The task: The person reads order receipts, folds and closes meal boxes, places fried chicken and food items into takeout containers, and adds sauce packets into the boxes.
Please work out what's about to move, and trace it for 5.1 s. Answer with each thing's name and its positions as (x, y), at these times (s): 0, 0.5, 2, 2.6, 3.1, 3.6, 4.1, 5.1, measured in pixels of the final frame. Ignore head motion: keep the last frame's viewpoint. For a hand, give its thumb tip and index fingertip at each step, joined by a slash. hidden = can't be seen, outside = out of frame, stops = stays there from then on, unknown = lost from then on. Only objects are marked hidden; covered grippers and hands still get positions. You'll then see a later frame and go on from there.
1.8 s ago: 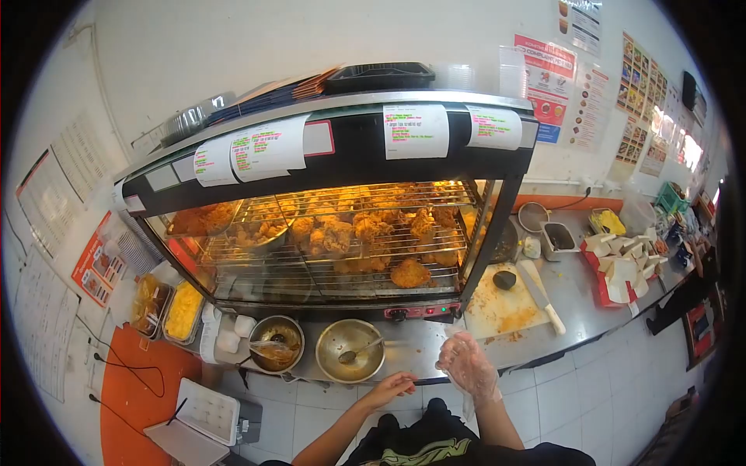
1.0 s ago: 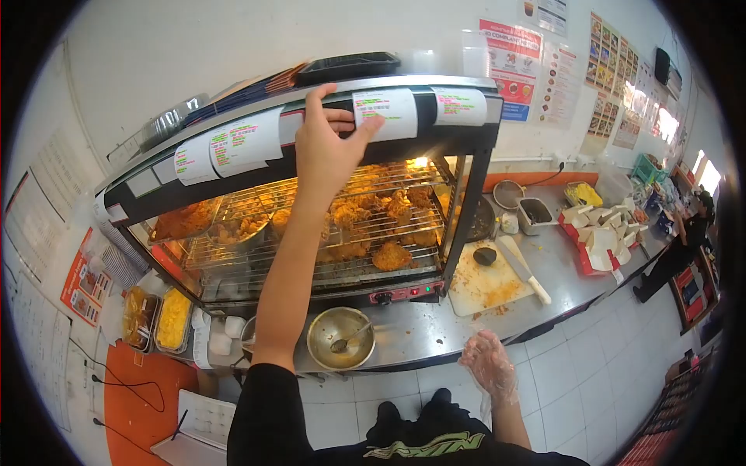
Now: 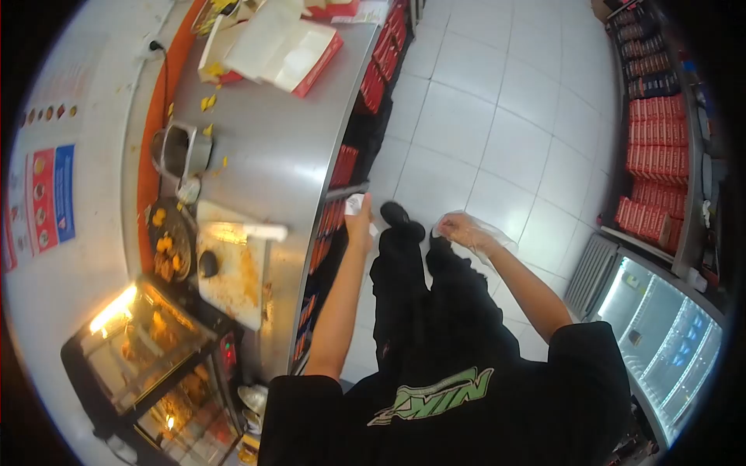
white order receipt with highlights: (354, 205) hidden (394, 183) (309, 200) (284, 295) (274, 350) (339, 434) (382, 424)
red and white meal box: hidden hidden (387, 145) (294, 158) (268, 170) (228, 177) hidden hidden
left hand: (366, 195)/(366, 197) (364, 105)/(365, 113) (390, 165)/(386, 170) (315, 194)/(277, 191) (209, 226)/(223, 206) (255, 366)/(253, 358) (331, 447)/(328, 441) (375, 428)/(379, 423)
right hand: (439, 230)/(440, 229) (488, 176)/(490, 180) (459, 111)/(451, 104) (289, 178)/(277, 147) (289, 142)/(287, 145) (193, 200)/(192, 169) (312, 436)/(309, 433) (341, 398)/(333, 397)

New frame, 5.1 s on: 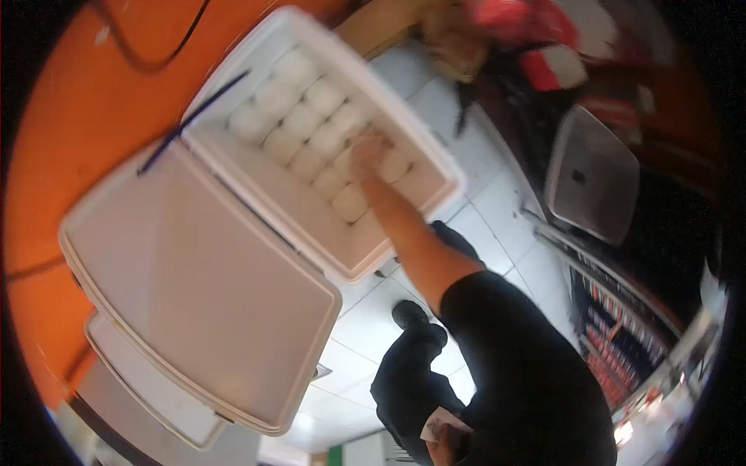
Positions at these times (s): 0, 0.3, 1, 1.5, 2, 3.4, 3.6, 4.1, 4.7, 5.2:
white order receipt with highlights: (443, 425) outside (604, 439) hidden (666, 400) (641, 441) stops
wrapped white rice ball: (364, 155) (399, 261) (627, 422) (635, 392) (642, 397) stops
left hand: (446, 425)/(443, 416) outside/(407, 450) (604, 444)/(613, 428) unknown
right hand: (360, 151)/(371, 126) (435, 285)/(419, 240) (633, 433)/(634, 424) (638, 392)/(642, 388) (645, 416)/(644, 411) (636, 448)/(635, 445) stops

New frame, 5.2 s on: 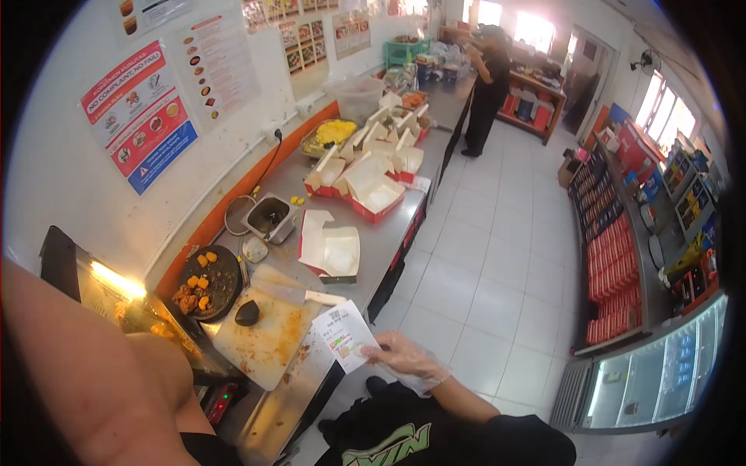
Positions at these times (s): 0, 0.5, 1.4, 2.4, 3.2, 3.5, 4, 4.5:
white order receipt with highlights: (346, 336) (343, 337) (223, 461) (211, 459) (250, 396) (250, 399) (261, 411) (277, 405)
piece of fried chicken: hidden hidden hidden (173, 412) (270, 342) (263, 336) stops
right hand: (363, 350)/(358, 353) (359, 350)/(356, 356) (232, 417)/(231, 413) (171, 417)/(170, 413) (270, 352)/(259, 345) (257, 350)/(250, 334) (290, 366)/(293, 349) (294, 377)/(296, 373)

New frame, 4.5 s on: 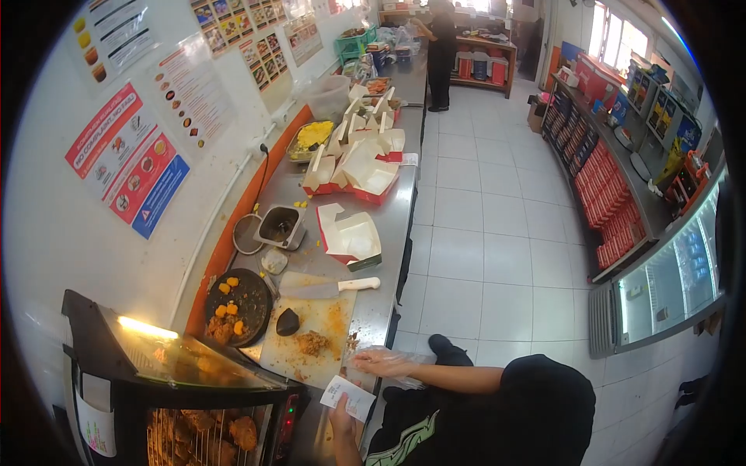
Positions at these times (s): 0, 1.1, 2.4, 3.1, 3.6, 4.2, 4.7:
white order receipt with highlights: (347, 397) (448, 293) (490, 159) (476, 87) (467, 63) (464, 83) (471, 146)
left hand: (345, 394)/(341, 380) (448, 288)/(442, 277) (484, 154)/(486, 158) (469, 82)/(472, 85) (456, 58)/(457, 64) (463, 82)/(459, 86) (469, 146)/(464, 150)
right hand: (356, 364)/(355, 361) (466, 252)/(457, 261) (501, 159)/(497, 168) (481, 86)/(481, 91) (472, 62)/(472, 65) (469, 81)/(468, 85) (475, 135)/(475, 141)

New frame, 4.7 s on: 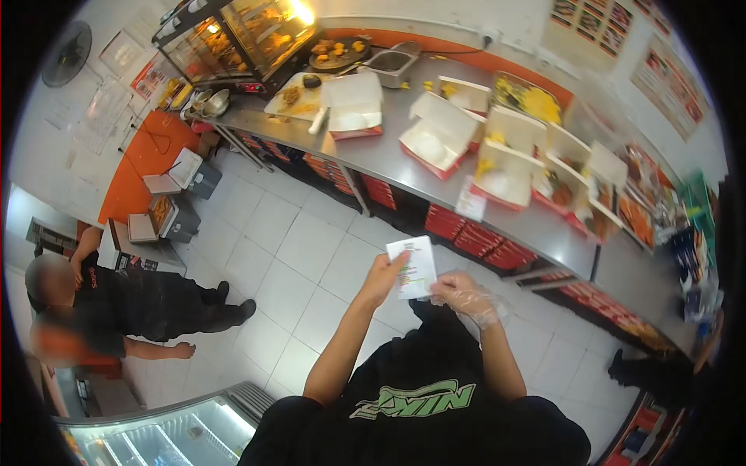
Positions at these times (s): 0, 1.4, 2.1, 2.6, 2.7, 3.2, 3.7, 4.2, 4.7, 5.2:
white order receipt with highlights: (413, 267) (228, 93) (231, 88) (241, 85) (248, 83) (298, 81) (298, 117) (301, 139) (318, 136) (319, 122)
piece of fried chicken: (290, 96) (290, 96) (290, 96) (295, 96) (287, 97) (372, 110) (377, 124) stops
black stone pestle: (311, 82) (284, 77) (317, 79) stops
black serving scoop: hidden hidden hidden hidden hidden hidden hidden (558, 146) (553, 145) (546, 102)
left hand: (407, 256)/(415, 256) (223, 91)/(232, 92) (227, 84)/(235, 84) (236, 81)/(244, 81) (245, 78)/(254, 79) (291, 74)/(301, 76) (294, 112)/(300, 113) (294, 130)/(299, 132) (312, 130)/(316, 131) (326, 123)/(324, 129)
right hand: (434, 287)/(432, 291) (275, 81)/(279, 74) (301, 79)/(308, 76) (291, 94)/(296, 92) (287, 86)/(291, 90) (368, 116)/(371, 112) (464, 75)/(464, 73) (551, 110)/(555, 113) (540, 110)/(542, 114) (515, 69)/(517, 77)

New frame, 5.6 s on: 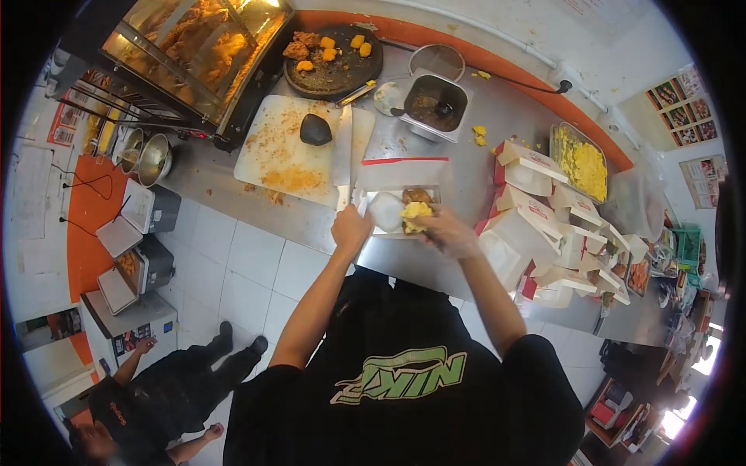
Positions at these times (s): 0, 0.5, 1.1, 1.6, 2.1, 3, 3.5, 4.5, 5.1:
white order receipt with highlights: (353, 203) (362, 205) (330, 221) (359, 245) (393, 274) (441, 244) (593, 281) (608, 320) (614, 308)
black serving scoop: (417, 219) (404, 194) (581, 161) (588, 164) stops
portion of scrambled egg: (415, 213) (385, 202) (395, 202) (395, 202) (395, 202) (395, 202) (395, 202) (395, 202) hidden
green sauce packet: hidden hidden hidden (637, 213) (653, 174) hidden hidden hidden hidden
orange-red sauce packet: hidden hidden hidden hidden hidden hidden hidden (652, 278) (660, 246)
left hand: (370, 213)/(357, 216) (376, 212)/(366, 209) (331, 198)/(337, 206) (358, 262)/(353, 262) (379, 263)/(378, 258) (440, 226)/(455, 217) (602, 266)/(600, 261) (615, 306)/(607, 308) (617, 306)/(613, 304)
right hand: (416, 217)/(414, 215) (390, 210)/(407, 185) (593, 169)/(593, 172) (635, 214)/(637, 215) (657, 180)/(655, 176) (493, 264)/(493, 233) (644, 300)/(635, 262) (655, 279)/(661, 276) (661, 251)/(661, 250)

